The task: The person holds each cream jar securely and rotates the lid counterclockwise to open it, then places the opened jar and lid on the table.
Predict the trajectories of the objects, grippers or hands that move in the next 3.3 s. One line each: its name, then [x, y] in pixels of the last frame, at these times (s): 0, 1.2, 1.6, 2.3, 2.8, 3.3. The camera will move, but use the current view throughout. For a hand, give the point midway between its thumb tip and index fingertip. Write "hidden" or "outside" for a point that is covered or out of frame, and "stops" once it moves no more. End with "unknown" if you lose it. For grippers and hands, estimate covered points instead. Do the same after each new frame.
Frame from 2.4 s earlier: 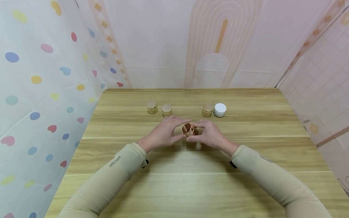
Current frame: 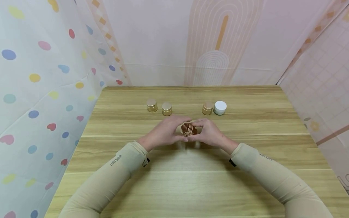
small amber cream jar: [193, 131] [192, 134] [193, 133] [193, 130] [194, 126] [192, 114]
gold jar lid: [187, 128] [186, 132] [184, 132] [180, 129] [181, 126] [184, 115]
left hand: [181, 129] [181, 130] [181, 134] [177, 131] [173, 128] [175, 116]
right hand: [180, 131] [178, 137] [178, 134] [182, 132] [183, 126] [183, 116]

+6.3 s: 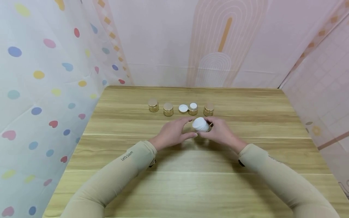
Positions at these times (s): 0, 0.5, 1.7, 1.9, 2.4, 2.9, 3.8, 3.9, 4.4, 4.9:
frosted white cream jar: [204, 127] [196, 131] [197, 130] [197, 132] [196, 132] [196, 133] stops
white jar lid: [199, 124] [191, 129] [191, 129] [191, 129] [190, 130] [190, 130] [190, 131] [189, 132] [188, 135] [186, 132]
left hand: [187, 126] [184, 128] [184, 127] [183, 128] [182, 129] [183, 130] [181, 130] [181, 130] [184, 135] [180, 131]
right hand: [191, 127] [179, 132] [181, 131] [182, 130] [182, 131] [181, 132] [181, 133] [180, 135] [180, 137] [182, 135]

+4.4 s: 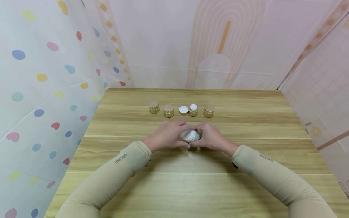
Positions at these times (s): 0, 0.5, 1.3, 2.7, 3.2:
frosted white cream jar: [195, 136] [195, 135] [196, 121] stops
white jar lid: [189, 136] [187, 133] [185, 123] stops
left hand: [185, 136] [181, 132] [176, 124] [176, 137] [176, 138]
right hand: [180, 138] [183, 136] [186, 123] [201, 113] [200, 112]

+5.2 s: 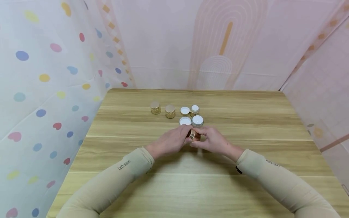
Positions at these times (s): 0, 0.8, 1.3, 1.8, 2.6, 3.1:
gold jar lid: [191, 134] [192, 133] [190, 135] [190, 135] [190, 137] [184, 134]
right hand: [182, 137] [185, 135] [183, 138] [183, 139] [184, 138] [191, 140]

